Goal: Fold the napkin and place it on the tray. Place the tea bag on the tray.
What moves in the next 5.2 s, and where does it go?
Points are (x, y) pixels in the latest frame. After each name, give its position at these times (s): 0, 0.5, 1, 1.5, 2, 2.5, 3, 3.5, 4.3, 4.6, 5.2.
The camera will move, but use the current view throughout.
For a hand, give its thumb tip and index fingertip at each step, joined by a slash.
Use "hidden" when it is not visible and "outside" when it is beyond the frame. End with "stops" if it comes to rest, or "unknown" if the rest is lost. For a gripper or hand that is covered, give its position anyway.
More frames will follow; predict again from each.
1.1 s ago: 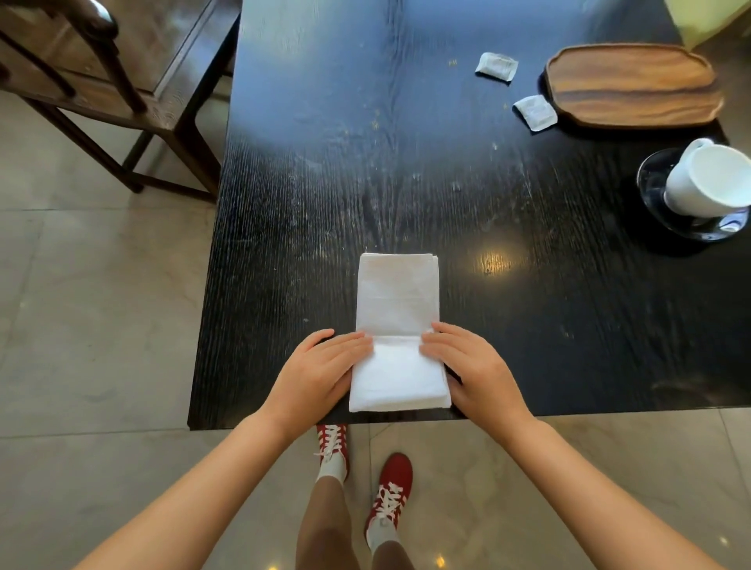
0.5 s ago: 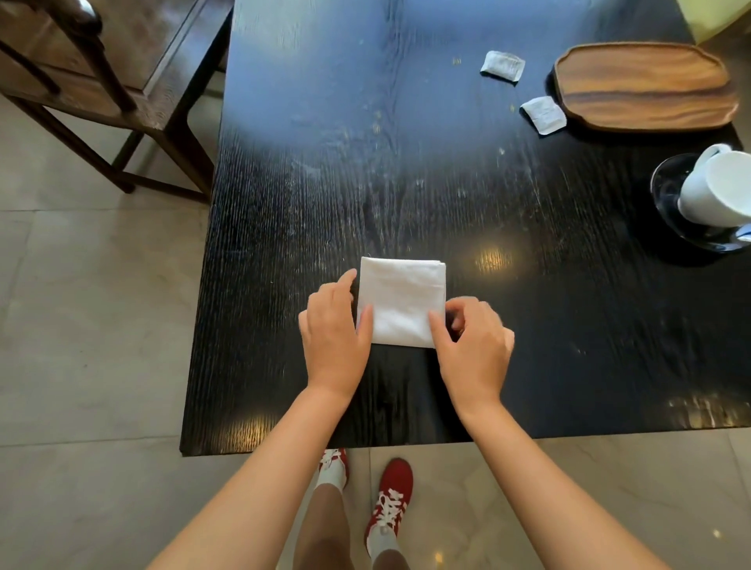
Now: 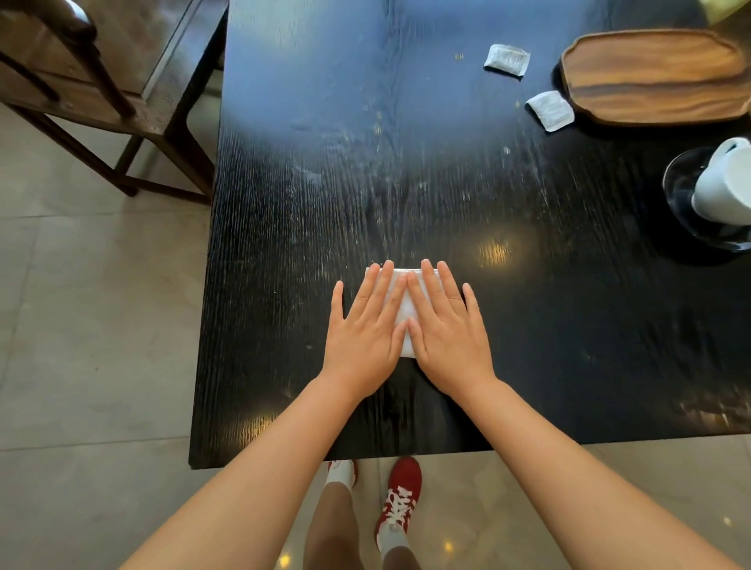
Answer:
white cloth napkin: (406, 310) (409, 379) (406, 384) (495, 418) outside outside outside outside (719, 8) (681, 43) (688, 45)
left hand: (401, 315)/(394, 274) (401, 382)/(393, 337) (373, 365)/(382, 372) (435, 386)/(443, 364) (656, 403)/(658, 394) outside outside outside (635, 62)/(640, 33) (615, 92)/(609, 62) (649, 87)/(624, 53)
right hand: (412, 315)/(416, 274) (414, 384)/(420, 336) (418, 385)/(422, 336) (514, 393)/(532, 355) outside outside outside outside (702, 51)/(700, 31) (674, 74)/(670, 55) (680, 70)/(654, 47)

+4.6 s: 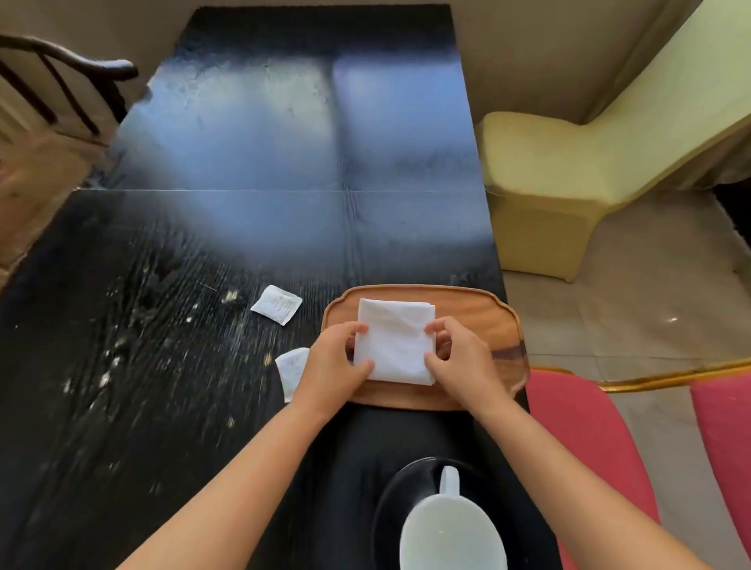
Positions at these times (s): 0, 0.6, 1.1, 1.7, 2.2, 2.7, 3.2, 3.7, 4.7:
small tea bag packet: (276, 304) (276, 304) (276, 304) (275, 318) (185, 418) outside (185, 531) outside outside
small tea bag packet: (291, 371) (291, 371) (291, 371) (289, 379) (213, 445) outside outside outside outside
left hand: (366, 361)/(366, 325) (396, 364)/(389, 312) (315, 310)/(322, 298) (259, 309)/(261, 296) (174, 431)/(179, 412) (107, 544)/(154, 517) (95, 510)/(177, 483) outside/(105, 545) outside/(432, 565)
right hand: (426, 351)/(423, 328) (418, 355)/(419, 310) (383, 340)/(385, 311) (313, 395)/(305, 374) (226, 441)/(204, 400) (95, 514)/(93, 359) (194, 546)/outside outside/(189, 475) (436, 523)/(441, 542)

